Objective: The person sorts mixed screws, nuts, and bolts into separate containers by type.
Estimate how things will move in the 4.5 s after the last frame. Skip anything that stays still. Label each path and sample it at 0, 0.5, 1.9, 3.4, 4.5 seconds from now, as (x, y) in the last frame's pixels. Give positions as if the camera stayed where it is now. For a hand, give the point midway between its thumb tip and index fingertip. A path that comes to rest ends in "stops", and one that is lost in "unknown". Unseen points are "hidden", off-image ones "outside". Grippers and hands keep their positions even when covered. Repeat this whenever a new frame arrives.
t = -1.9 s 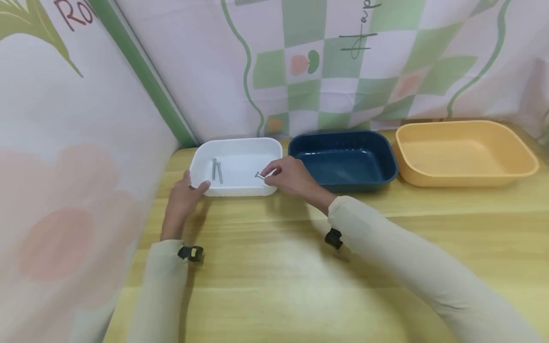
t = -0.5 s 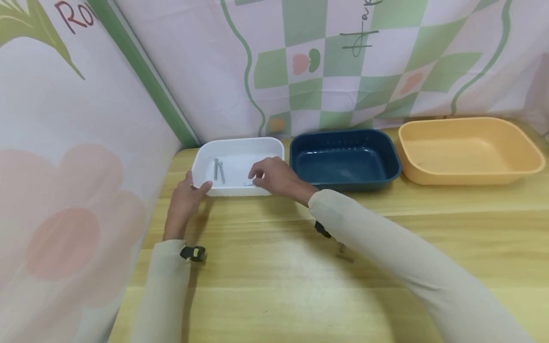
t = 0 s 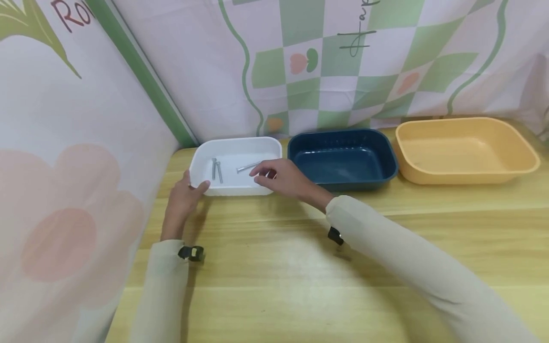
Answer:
right hand: (265, 178) (286, 181) (371, 187) (372, 218) (366, 230)

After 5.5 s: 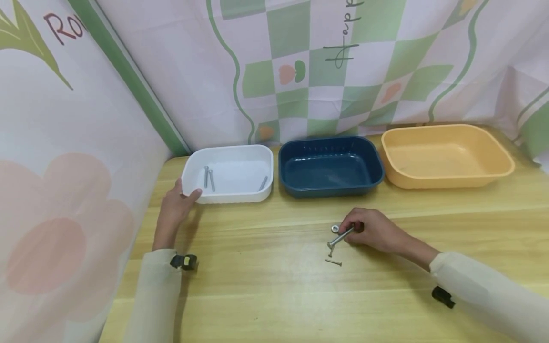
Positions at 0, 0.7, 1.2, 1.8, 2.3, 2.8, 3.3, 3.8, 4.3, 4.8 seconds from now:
silver hex bolt: (341, 237) (341, 238) (335, 229) (302, 215) (270, 202) (256, 188) (250, 186) (250, 180) (248, 174) (248, 174)
right hand: (353, 237) (354, 236) (349, 228) (319, 214) (288, 202) (274, 187) (268, 185) (267, 187) (281, 189) (297, 196)

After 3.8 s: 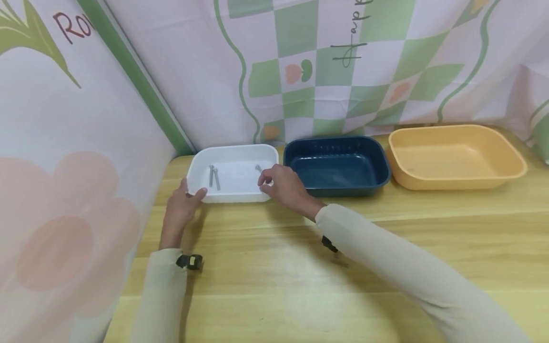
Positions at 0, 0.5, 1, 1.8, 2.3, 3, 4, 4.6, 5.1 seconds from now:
left hand: (205, 182) (205, 181) (198, 185) (232, 184) (268, 173) (305, 170) stops
right hand: (272, 187) (286, 190) (302, 196) (320, 202) (325, 212) (337, 223) (351, 226) (387, 227) (389, 235)

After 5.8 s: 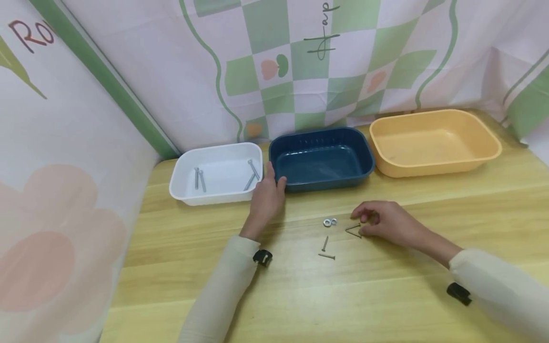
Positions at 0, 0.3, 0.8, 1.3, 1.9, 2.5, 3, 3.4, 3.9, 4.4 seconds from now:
small dark screw: (353, 227) (352, 228) (350, 227) (343, 220) (333, 189) (326, 176) (317, 162) stops
right hand: (366, 225) (363, 226) (362, 227) (359, 219) (350, 189) (344, 177) (344, 176) (344, 177) (352, 184) (368, 192)

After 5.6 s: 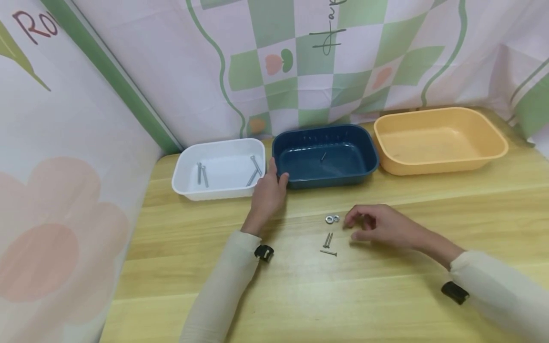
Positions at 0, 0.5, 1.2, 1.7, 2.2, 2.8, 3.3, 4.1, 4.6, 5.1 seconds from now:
small brass-toned screw: (330, 240) (330, 240) (329, 243) (333, 244) (330, 247) (326, 240) (321, 205) (323, 180) (325, 174) (322, 164)
right hand: (358, 231) (349, 236) (344, 243) (342, 246) (342, 248) (334, 236) (334, 208) (335, 180) (337, 175) (339, 174)

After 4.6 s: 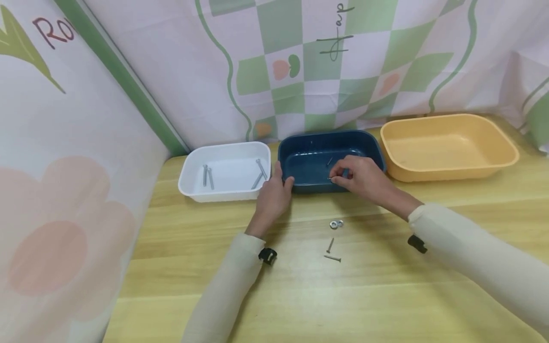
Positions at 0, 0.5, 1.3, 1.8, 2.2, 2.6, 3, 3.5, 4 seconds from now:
small brass-toned screw: (330, 178) (327, 168) (322, 152) stops
right hand: (342, 180) (344, 179) (355, 185) (372, 194) (372, 212) (363, 224) (351, 234) (342, 240) (339, 245)

